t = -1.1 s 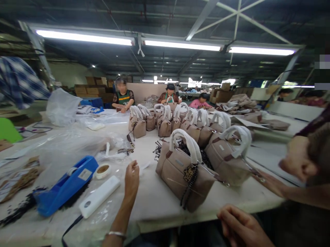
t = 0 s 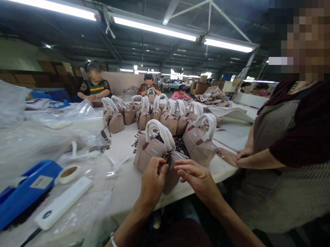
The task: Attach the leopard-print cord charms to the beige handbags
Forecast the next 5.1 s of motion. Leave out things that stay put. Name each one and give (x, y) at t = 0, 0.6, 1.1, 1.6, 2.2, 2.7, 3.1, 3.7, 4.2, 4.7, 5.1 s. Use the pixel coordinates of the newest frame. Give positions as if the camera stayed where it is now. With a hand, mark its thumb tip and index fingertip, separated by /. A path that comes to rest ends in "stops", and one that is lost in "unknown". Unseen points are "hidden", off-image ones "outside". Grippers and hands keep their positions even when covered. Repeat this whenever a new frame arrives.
leopard-print cord charm: (166, 162) (162, 170) (162, 170) stops
left hand: (168, 165)/(167, 166) (167, 162)/(166, 162) (167, 163)/(167, 162) (168, 164)/(168, 158) (165, 161)/(168, 160) (165, 159)/(166, 162) (163, 159)/(163, 159) (164, 162)/(163, 164) (164, 163)/(164, 165) (165, 161)/(164, 165) (160, 156)/(160, 161)
right hand: (179, 172)/(175, 170) (179, 158)/(181, 160) (174, 163)/(170, 162) (171, 159)/(168, 159) (171, 159)/(168, 161) (169, 159)/(167, 159) (169, 158)/(169, 160) (170, 163)/(171, 167) (169, 160)/(170, 165) (168, 162)/(168, 166) (168, 160)/(168, 161)

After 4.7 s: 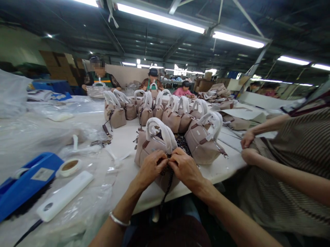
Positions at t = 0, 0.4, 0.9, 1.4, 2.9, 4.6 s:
left hand: (168, 160)/(167, 164) (162, 155)/(162, 159) (152, 147)/(151, 152) (162, 158)/(164, 159) (167, 162)/(167, 159) (169, 159)/(167, 158)
right hand: (170, 161)/(170, 165) (171, 159)/(171, 160) (166, 162)/(167, 162) (169, 162)/(168, 161) (171, 161)/(170, 163) (170, 157)/(170, 154)

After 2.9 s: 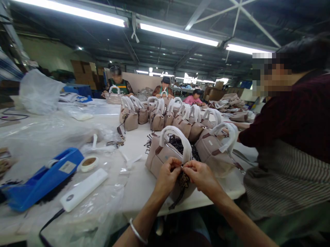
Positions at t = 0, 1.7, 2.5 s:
leopard-print cord charm: (183, 181) hidden (179, 174)
left hand: (181, 169)/(180, 165) (183, 165)/(180, 164) (179, 154)/(182, 155)
right hand: (185, 168)/(183, 170) (183, 164)/(183, 161) (190, 155)/(182, 157)

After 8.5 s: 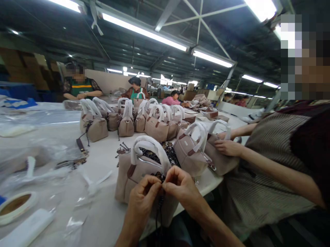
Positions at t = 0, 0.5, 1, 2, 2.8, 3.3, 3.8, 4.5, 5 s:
beige handbag with wrapped handles: (144, 184) (144, 184) (144, 184) (121, 147) (104, 130) (106, 132) stops
leopard-print cord charm: (160, 196) (160, 181) (159, 194) (128, 147) (101, 131) stops
beige handbag with wrapped handles: (156, 128) (156, 128) (156, 128) (156, 128) (156, 128) (156, 128) (157, 142) (160, 186) (148, 184)
right hand: (162, 186)/(166, 183) (163, 191)/(168, 181) (177, 187)/(179, 160) (143, 138)/(149, 141) (108, 129)/(115, 126) (156, 117)/(162, 114) unknown

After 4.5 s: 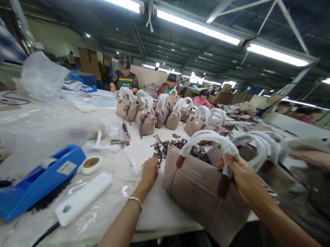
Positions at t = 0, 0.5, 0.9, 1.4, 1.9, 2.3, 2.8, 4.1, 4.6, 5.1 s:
beige handbag with wrapped handles: (206, 192) (194, 185) (199, 182) stops
leopard-print cord charm: hidden (153, 161) (158, 202) outside outside outside outside outside outside outside
left hand: (158, 165)/(160, 166) (143, 153)/(146, 157) (145, 167)/(141, 174) outside (204, 238)/(207, 239) (200, 232)/(199, 232) (201, 229)/(203, 222) (214, 227)/(208, 244) (218, 235)/(215, 241) (223, 237)/(214, 238)
right hand: (225, 153)/(221, 160) (206, 165)/(215, 151) (216, 241)/(205, 229) (205, 232)/(196, 232) outside outside outside outside/(218, 240) outside/(224, 243) outside

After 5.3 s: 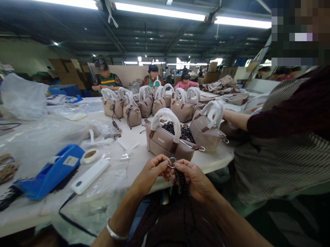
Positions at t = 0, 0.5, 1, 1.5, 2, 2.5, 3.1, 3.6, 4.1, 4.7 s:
beige handbag with wrapped handles: (170, 143) (170, 143) (168, 145) (166, 144) (165, 143) (166, 143) (165, 146) (165, 146) (163, 146) (160, 148)
leopard-print cord charm: (180, 178) (189, 177) (193, 159) (189, 153) (187, 153) (188, 154) (186, 157) (179, 154) (174, 155) (172, 156)
left hand: (170, 161)/(170, 167) (175, 154)/(174, 161) (181, 140)/(178, 141) (182, 138)/(179, 141) (178, 137)/(176, 140) (180, 138)/(177, 141) (183, 142)/(181, 145) (182, 144)/(178, 148) (178, 142)/(177, 146) (178, 144)/(180, 145)
right hand: (176, 164)/(177, 166) (183, 159)/(185, 165) (189, 142)/(191, 148) (186, 136)/(187, 142) (185, 137)/(185, 137) (184, 139)/(184, 140) (183, 142)/(183, 145) (183, 144)/(185, 146) (179, 141)/(183, 145) (178, 144)/(183, 146)

